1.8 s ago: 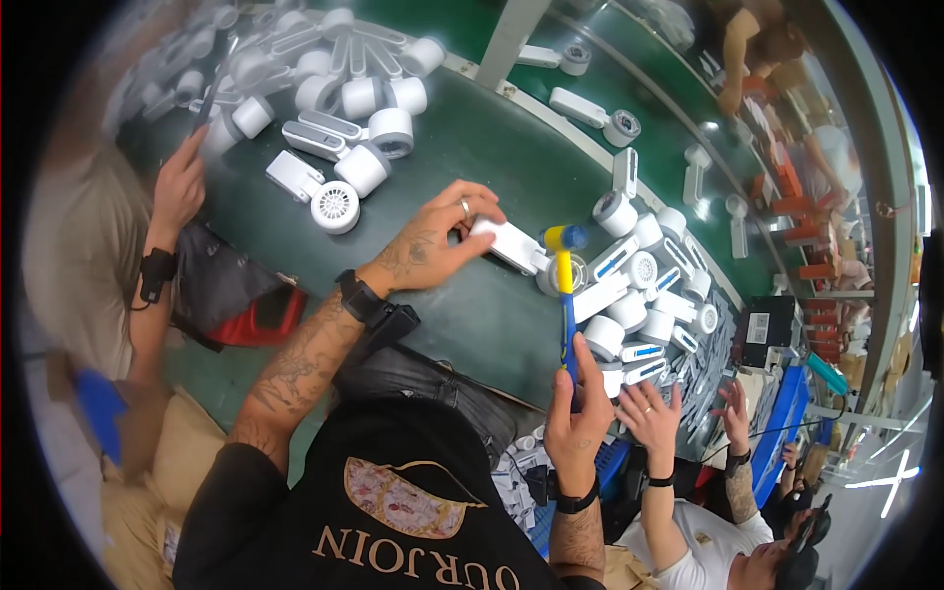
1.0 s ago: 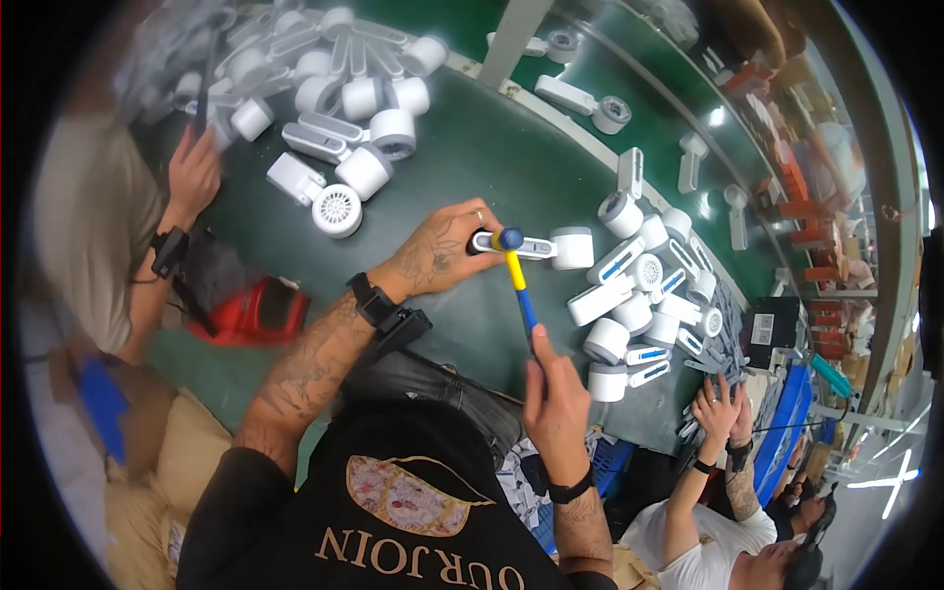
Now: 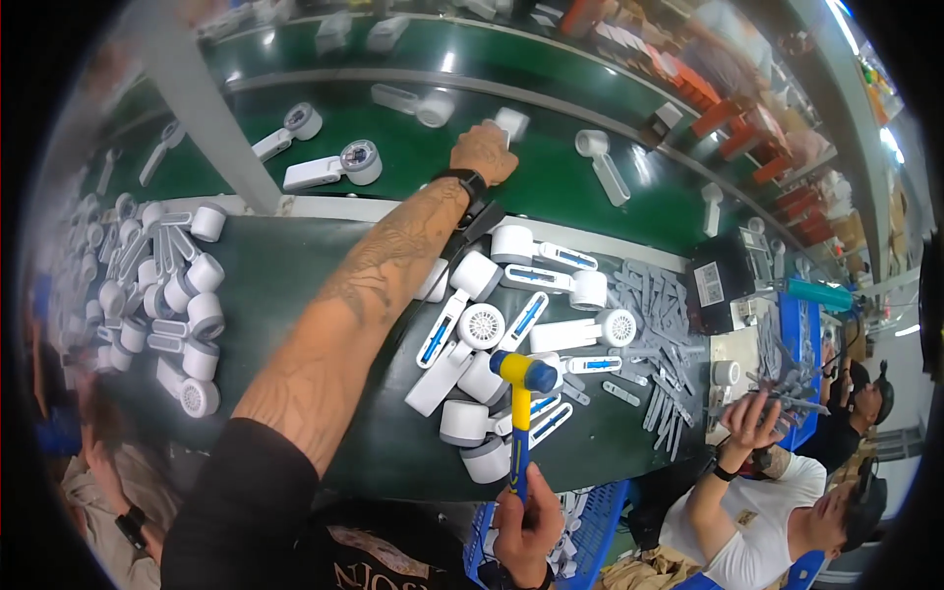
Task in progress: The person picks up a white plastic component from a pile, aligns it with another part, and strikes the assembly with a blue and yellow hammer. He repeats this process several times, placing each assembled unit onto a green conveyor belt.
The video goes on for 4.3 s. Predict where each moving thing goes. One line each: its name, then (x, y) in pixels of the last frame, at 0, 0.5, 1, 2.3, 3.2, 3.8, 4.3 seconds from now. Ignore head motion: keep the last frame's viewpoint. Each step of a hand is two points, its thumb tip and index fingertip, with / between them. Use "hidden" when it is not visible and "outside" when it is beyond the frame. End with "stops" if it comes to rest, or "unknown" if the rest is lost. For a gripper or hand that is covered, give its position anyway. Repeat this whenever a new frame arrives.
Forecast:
blue and yellow hammer: (521, 417) (406, 397) (389, 390) (404, 397) (456, 398) (531, 414) (448, 402)
white handheld fan: (504, 130) (329, 362) (352, 368) (368, 356) (386, 174) (378, 116) (378, 116)
white handheld fan: (602, 164) (602, 164) (602, 164) (602, 164) (602, 164) (515, 126) (302, 369)
left hand: (520, 155)/(484, 138) (336, 359)/(331, 333) (347, 369)/(340, 344) (339, 382)/(337, 360) (355, 204)/(343, 196) (546, 153)/(517, 145) (338, 354)/(335, 328)
right hand: (505, 494)/(525, 466) (439, 477)/(437, 441) (425, 460)/(409, 427) (433, 469)/(432, 433) (469, 484)/(479, 449) (517, 493)/(542, 460) (467, 484)/(473, 448)

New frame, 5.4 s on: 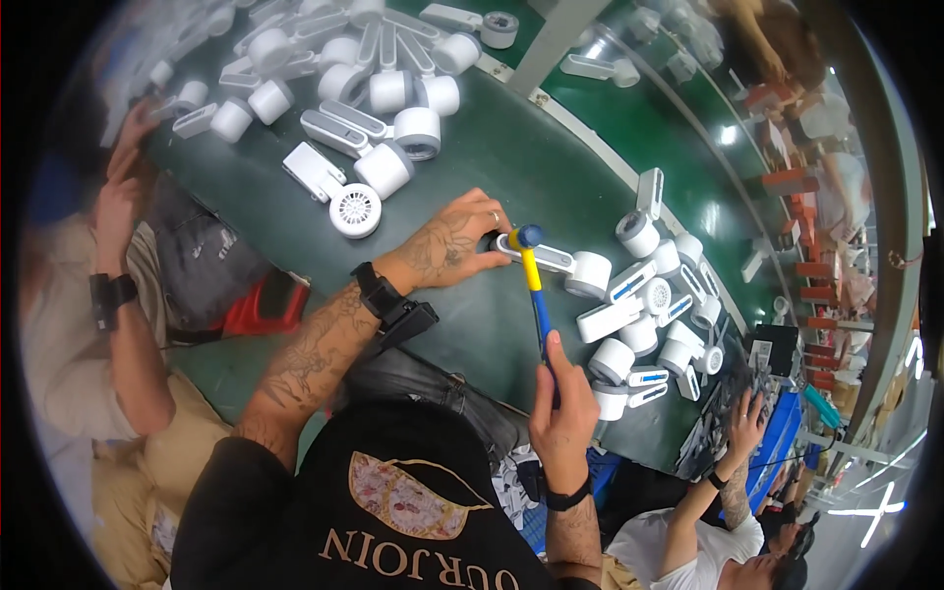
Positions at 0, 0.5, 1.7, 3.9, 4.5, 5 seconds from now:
blue and yellow hammer: (535, 289) (547, 292) (562, 308) (616, 317) (652, 322) (634, 326)
white handheld fan: (755, 260) (755, 260) (755, 260) (755, 260) (710, 187) (622, 273)
left hand: (505, 260)/(505, 237) (504, 259)/(506, 236) (515, 277)/(522, 251) (697, 210)/(681, 187) (665, 156)/(656, 140) (585, 268)/(592, 246)
right hand: (546, 371)/(556, 335) (544, 375)/(553, 338) (557, 391)/(570, 357) (601, 374)/(623, 358) (620, 367)/(645, 351) (610, 391)/(638, 365)

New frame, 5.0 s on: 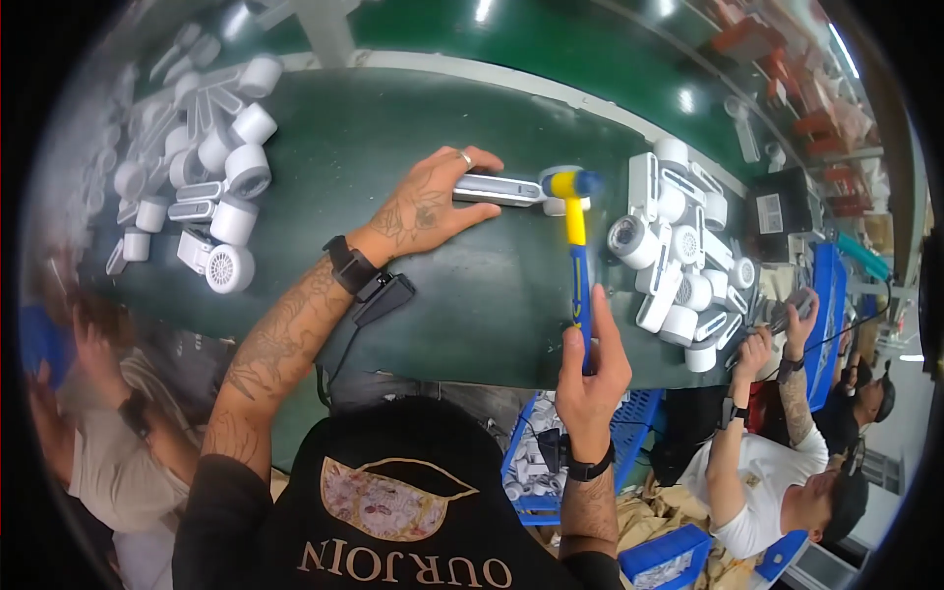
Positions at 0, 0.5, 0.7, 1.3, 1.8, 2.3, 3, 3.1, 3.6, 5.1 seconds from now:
blue and yellow hammer: (577, 245) (550, 246) (553, 243) (539, 243) (593, 256) (588, 248) (572, 253) (561, 250) (557, 264) (580, 274)
white handheld fan: (519, 192) (499, 186) (500, 193) (515, 198) (516, 202) (517, 202) (524, 208) (517, 221) (528, 223) (528, 177)
left hand: (493, 203)/(491, 175) (483, 212)/(482, 187) (475, 215)/(472, 194) (477, 216)/(475, 192) (474, 217)/(494, 197) (474, 212)/(494, 197) (483, 220)/(491, 189) (488, 219)/(489, 191) (499, 230)/(493, 207) (496, 188)/(483, 166)
right hand: (575, 332)/(599, 291) (564, 333)/(569, 290) (558, 332)/(561, 290) (556, 330)/(560, 289) (589, 342)/(607, 304) (589, 339)/(602, 299) (571, 342)/(590, 301) (569, 342)/(584, 300) (572, 353)/(580, 314) (566, 348)/(585, 315)

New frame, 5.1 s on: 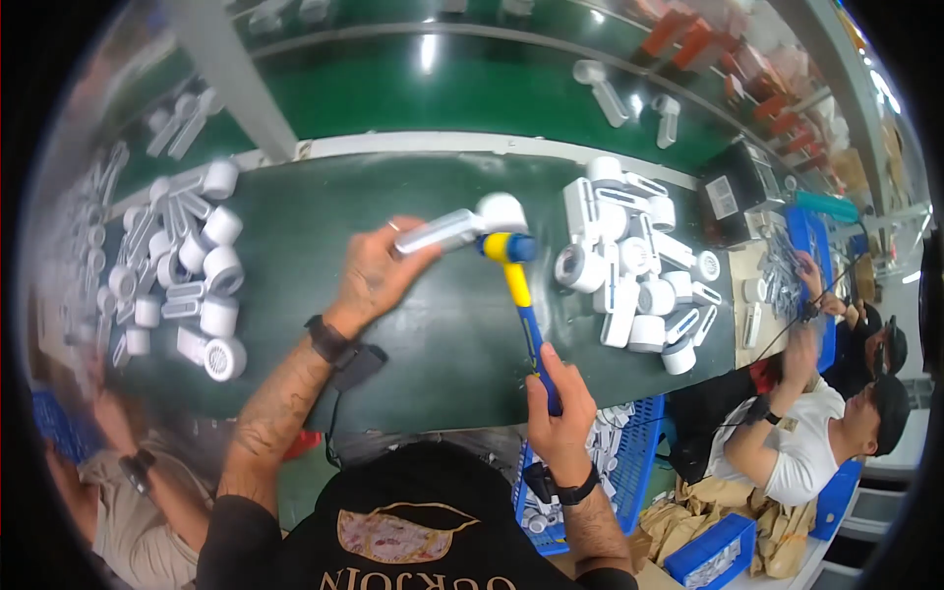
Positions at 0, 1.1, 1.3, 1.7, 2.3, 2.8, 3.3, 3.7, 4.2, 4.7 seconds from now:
blue and yellow hammer: (524, 305) (556, 291) (515, 288) (488, 298) (444, 305) (524, 293) (499, 301) (487, 287) (568, 294) (575, 300)
white handheld fan: (462, 226) (306, 52) stops
white handheld fan: (600, 90) (483, 206) (448, 256) (451, 262) (464, 255) (462, 254) (465, 260) (454, 260) (467, 44) (467, 44)
white handheld fan: (667, 119) (667, 119) (667, 119) (667, 119) (667, 119) (667, 119) (667, 119) (667, 119) (667, 119) (574, 112)
left hand: (434, 244)/(420, 226) (455, 232)/(457, 211) (434, 271)/(431, 253) (432, 280)/(419, 260) (428, 282)/(409, 264) (424, 280)/(414, 256) (424, 281)/(423, 256) (424, 277)/(412, 259) (534, 97)/(510, 66) (516, 160)/(508, 147)
right hand: (528, 377)/(536, 343) (546, 363)/(566, 331) (533, 363)/(541, 326) (524, 368)/(517, 332) (498, 373)/(481, 337) (544, 365)/(548, 331) (527, 374)/(527, 335) (516, 362)/(522, 325) (548, 361)/(569, 332) (553, 365)/(580, 334)

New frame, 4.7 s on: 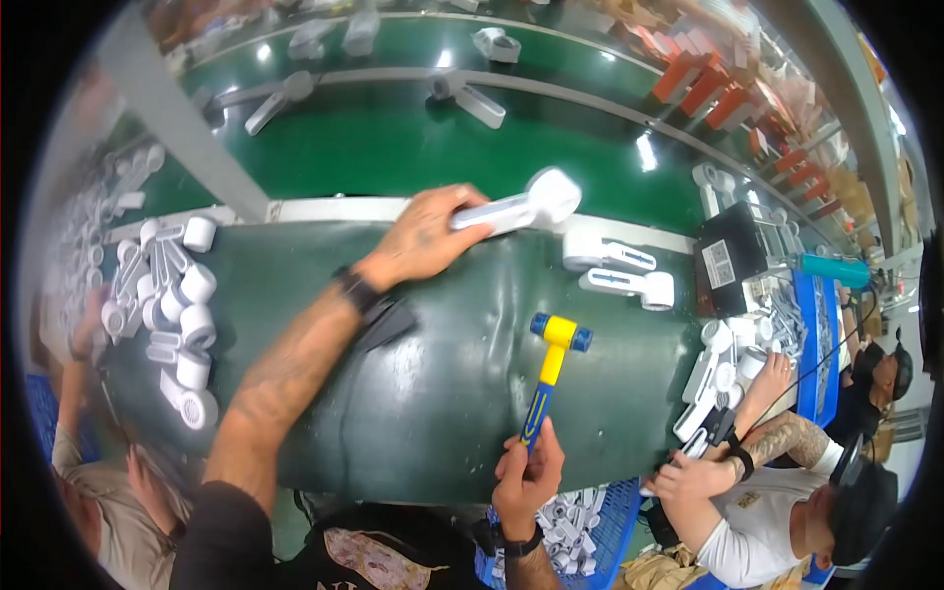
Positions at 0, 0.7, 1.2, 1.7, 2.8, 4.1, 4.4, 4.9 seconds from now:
blue and yellow hammer: (547, 381) (468, 389) (425, 388) (533, 392) (447, 380) (527, 364) (541, 367) (530, 376)
white handheld fan: (519, 208) (405, 359) (413, 358) (422, 355) (408, 351) (401, 112) stops
white handheld fan: (187, 400) (187, 400) (187, 400) (187, 400) (187, 400) (187, 400) (203, 383) (359, 402)
left hand: (490, 229)/(484, 212) (400, 354)/(391, 331) (399, 361)/(389, 338) (395, 356)/(388, 335) (405, 358)/(402, 336) (206, 375)/(204, 359) (182, 403)/(171, 373) (336, 419)/(325, 398)
right hand: (517, 446)/(548, 417) (491, 461)/(488, 429) (463, 461)/(448, 433) (514, 463)/(520, 435) (482, 455)/(479, 423) (519, 434)/(542, 404) (525, 435)/(548, 406) (511, 450)/(536, 422)

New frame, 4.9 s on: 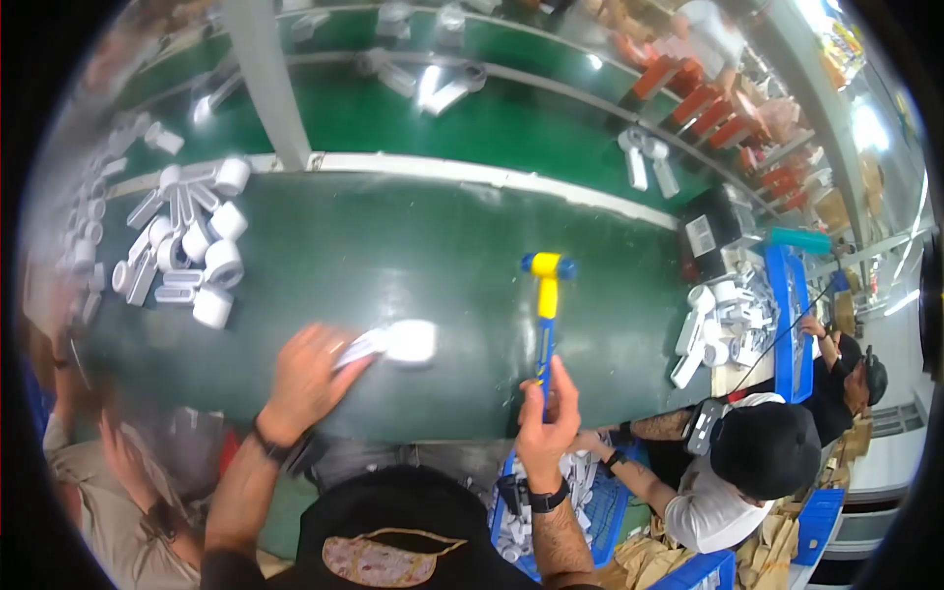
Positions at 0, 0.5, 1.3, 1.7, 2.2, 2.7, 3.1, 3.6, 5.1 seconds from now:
blue and yellow hammer: (547, 317) (490, 333) (473, 340) (433, 349) (494, 334) (503, 335) (470, 336) (529, 311) (497, 317)
white handheld fan: (386, 345) (454, 295) (455, 303) (459, 299) (457, 301) (453, 303) (441, 291) (441, 164) (395, 87)
white handheld fan: (634, 156) (634, 156) (634, 156) (634, 156) (634, 156) (634, 156) (634, 156) (634, 156) (468, 278)
left hand: (364, 361)/(354, 339) (423, 315)/(412, 299) (414, 324)/(402, 310) (412, 323)/(400, 310) (417, 321)/(409, 298) (417, 323)/(417, 295) (416, 318)/(409, 298) (416, 196)/(410, 175) (446, 293)/(437, 273)
right hand: (531, 389)/(554, 359) (507, 410)/(513, 374) (497, 410)/(488, 379) (480, 416)/(464, 384) (523, 409)/(522, 374) (521, 411)/(528, 376) (498, 407)/(495, 374) (522, 378)/(541, 350) (516, 388)/(516, 353)

